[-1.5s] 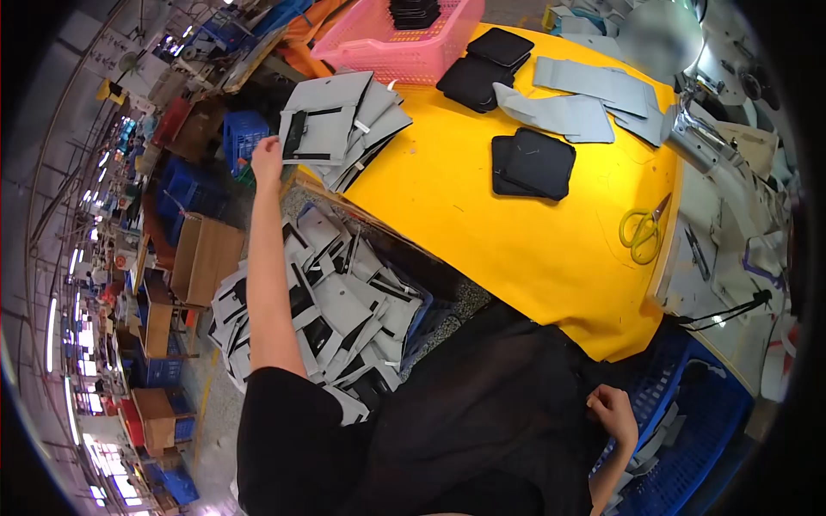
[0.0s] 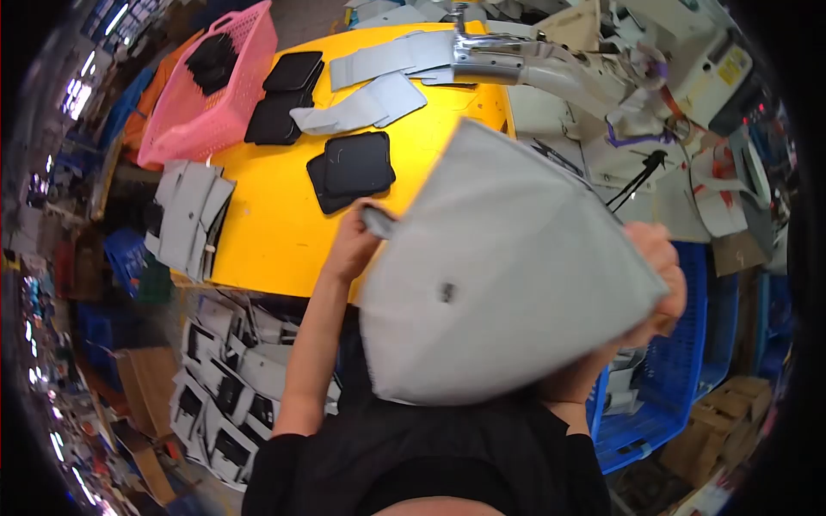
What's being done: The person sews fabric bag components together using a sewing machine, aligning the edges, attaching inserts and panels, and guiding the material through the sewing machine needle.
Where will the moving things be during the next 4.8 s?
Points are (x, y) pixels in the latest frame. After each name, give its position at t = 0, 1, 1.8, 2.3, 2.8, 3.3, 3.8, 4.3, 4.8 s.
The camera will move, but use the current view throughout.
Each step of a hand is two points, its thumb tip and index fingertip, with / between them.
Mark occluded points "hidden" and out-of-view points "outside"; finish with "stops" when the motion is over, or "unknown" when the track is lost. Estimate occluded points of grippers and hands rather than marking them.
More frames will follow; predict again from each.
grey fabric bag: (497, 271) (586, 308) (334, 272) (333, 252) (358, 256) (427, 294) (433, 279) (424, 297) (409, 313)
black padded insert panel: (357, 163) (357, 163) (357, 163) (376, 137) (404, 111) (425, 270) (436, 257) (442, 295) (437, 331)
left hand: (386, 228)/(383, 211) (339, 357)/(341, 349) (362, 315)/(357, 304) (374, 318)/(377, 307) (388, 340)/(395, 329) (396, 294)/(403, 282) (390, 277)/(390, 260) (389, 310)/(394, 287) (378, 337)/(388, 321)
right hand: (668, 306)/(623, 285) (718, 331)/(684, 324) (410, 159)/(412, 155) (405, 140)/(412, 137) (469, 138)/(475, 123) (485, 274)/(470, 254) (487, 278)/(510, 265) (485, 309)/(514, 308) (483, 338)/(511, 345)

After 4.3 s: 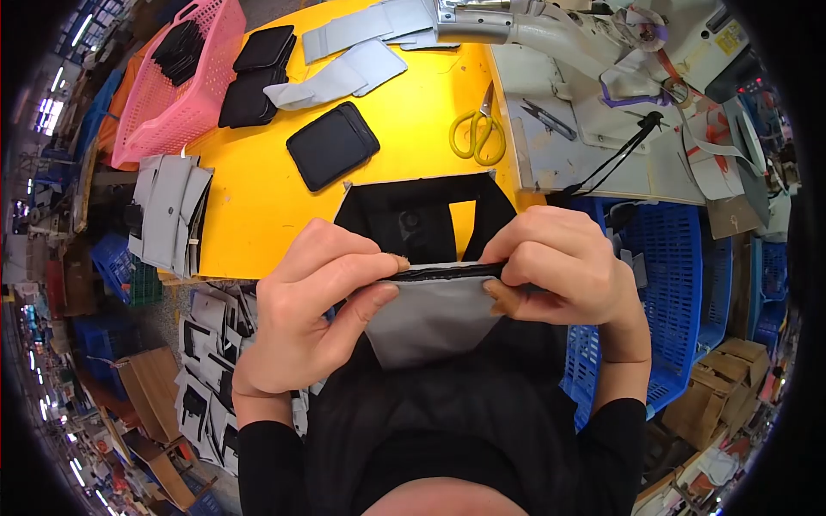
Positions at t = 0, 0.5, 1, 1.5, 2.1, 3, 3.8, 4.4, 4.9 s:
grey fabric bag: (430, 277) (420, 289) (437, 190) (371, 83) (376, 53) (382, 73) (350, 43) (344, 15) outside
black padded insert panel: (445, 271) (444, 314) (461, 132) hidden hidden hidden hidden hidden hidden
left hand: (389, 292)/(393, 267) (380, 324)/(390, 307) (398, 138)/(404, 126) (417, 3)/(415, 3) outside (288, 93)/(294, 89) (264, 34)/(271, 29) outside outside
right hand: (493, 283)/(526, 281) (494, 315)/(526, 322) (510, 162)/(521, 145) (452, 39)/(468, 59) (449, 17)/(460, 43) outside outside (382, 48)/(381, 29) (415, 78)/(421, 75)

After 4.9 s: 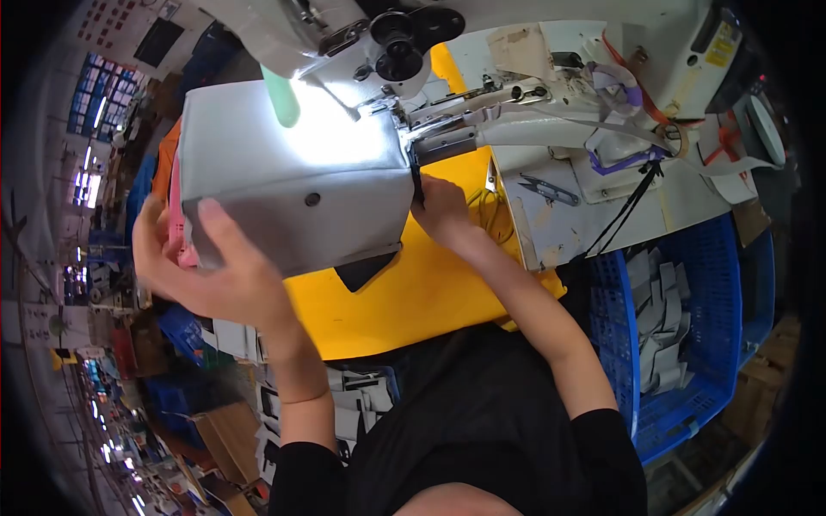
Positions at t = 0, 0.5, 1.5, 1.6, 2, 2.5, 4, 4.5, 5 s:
grey fabric bag: (297, 178) (294, 163) (299, 186) (300, 184) (303, 175) (307, 186) (315, 185) (305, 178) (309, 167)
left hand: (240, 188)/(223, 180) (396, 207)/(406, 184) (406, 208)/(414, 173) (408, 209)/(415, 173) (401, 193)/(403, 162) (422, 209)/(425, 185) (374, 175)/(381, 169) (386, 155)/(390, 152) (389, 147)/(395, 145)
right hand: (410, 192)/(415, 186) (398, 200)/(408, 196) (400, 199)/(404, 199) (399, 195)/(404, 197) (395, 185)/(398, 187) (398, 200)/(401, 195) (417, 211)/(428, 197) (419, 178)/(423, 175) (420, 165)/(422, 174)

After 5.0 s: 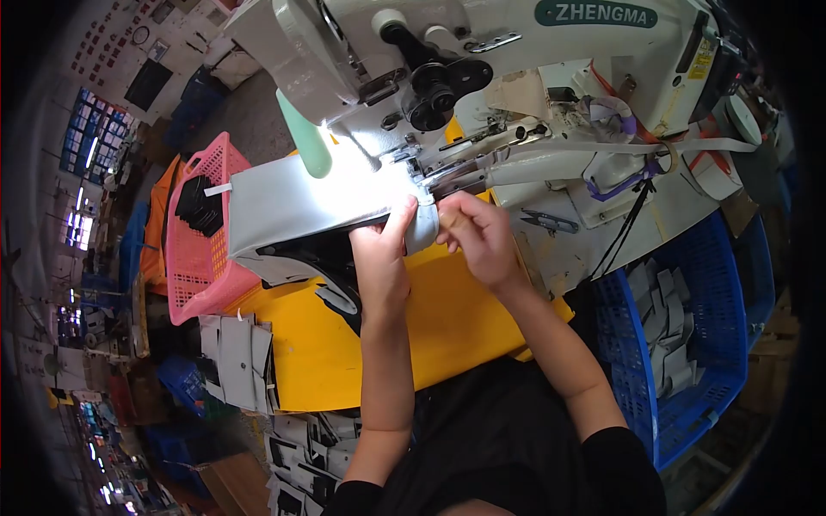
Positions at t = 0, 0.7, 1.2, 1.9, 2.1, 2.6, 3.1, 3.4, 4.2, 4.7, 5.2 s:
grey fabric bag: (325, 217) (309, 192) (301, 191) (295, 200) (311, 214) (321, 229) (322, 230) (315, 217) (335, 209) (322, 214) (319, 216)
left hand: (405, 194)/(410, 192) (395, 173)/(393, 180) (407, 187)/(399, 202) (396, 234)/(410, 215) (402, 227)/(413, 205) (385, 258)/(385, 240) (409, 250)/(408, 235) (411, 236)/(416, 217) (353, 213)/(370, 186) (394, 233)/(390, 216) (409, 203)/(402, 205)
right hand: (436, 211)/(437, 219) (424, 220)/(424, 233) (395, 225)/(403, 228) (405, 230)/(413, 243) (415, 222)/(421, 238) (432, 246)/(447, 234) (446, 245)/(451, 243) (445, 236)/(445, 232) (413, 229)/(421, 226) (408, 225)/(402, 230) (411, 223)/(408, 231)

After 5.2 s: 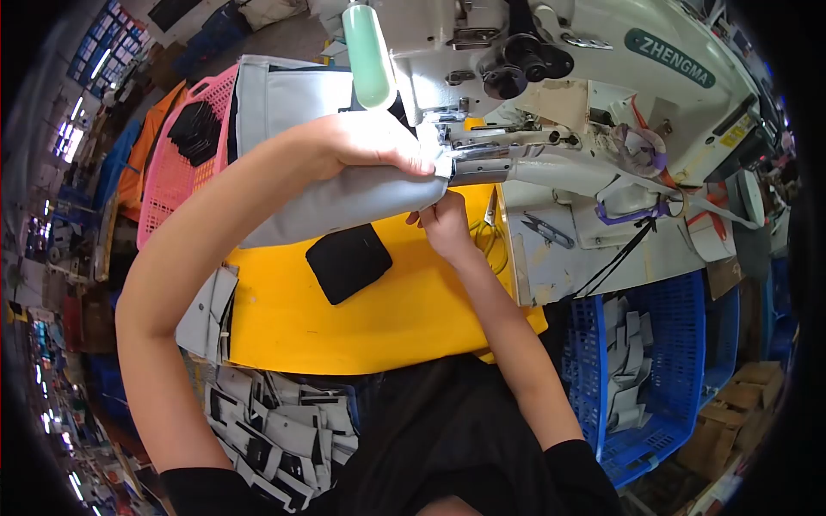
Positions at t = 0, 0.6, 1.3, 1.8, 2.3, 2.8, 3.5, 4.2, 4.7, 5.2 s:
grey fabric bag: (329, 161) (316, 136) (338, 181) (329, 182) (333, 204) (339, 205) (345, 212) (353, 201) (343, 189) (338, 167)
left hand: (436, 170)/(422, 172) (442, 163)/(414, 150) (437, 148)/(410, 135) (282, 84)/(276, 77) (244, 220)/(259, 203) (255, 297)/(262, 259) (347, 237)/(353, 188) (357, 196)/(370, 167) (204, 202)/(203, 190) (380, 190)/(398, 168)
right hand: (417, 195)/(411, 202) (409, 195)/(403, 206) (426, 196)/(409, 218) (435, 197)/(420, 223) (457, 205)/(460, 218) (474, 227)/(462, 223) (455, 204)/(460, 219) (460, 194)/(468, 177) (460, 200)/(462, 200) (454, 189)/(449, 194)

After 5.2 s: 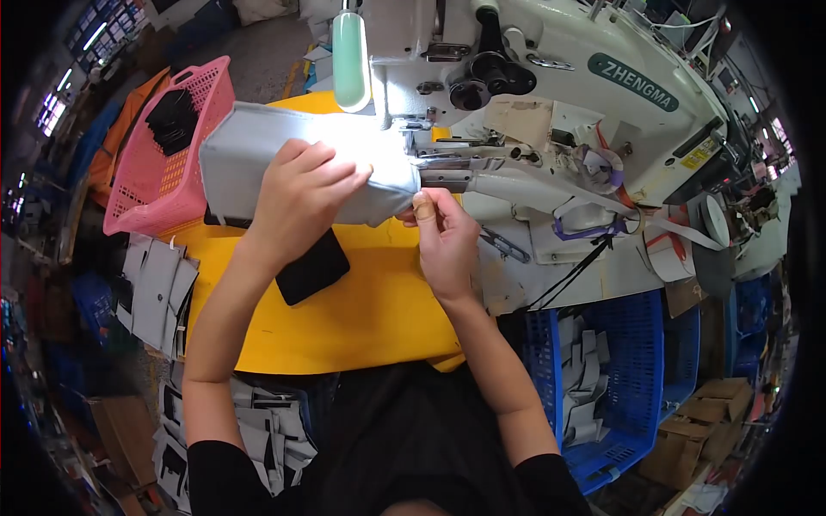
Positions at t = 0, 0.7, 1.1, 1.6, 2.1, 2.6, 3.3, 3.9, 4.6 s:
grey fabric bag: (307, 165) (294, 146) (311, 152) (300, 160) (297, 171) (298, 175) (309, 183) (310, 176) (284, 208)
left hand: (345, 190)/(364, 169) (351, 157)/(359, 149) (343, 136)/(344, 126) (279, 168)/(299, 148) (288, 170)/(300, 157) (204, 150)/(226, 145) (229, 198)/(233, 182) (342, 259)/(359, 256) (324, 193)/(348, 177)
right hand: (415, 195)/(410, 200) (364, 198)/(367, 209) (366, 195)/(362, 219) (370, 202)/(378, 220) (369, 206)/(377, 222) (375, 203)/(371, 228) (439, 199)/(438, 221) (740, 118)/(726, 120) (752, 169)/(747, 163)

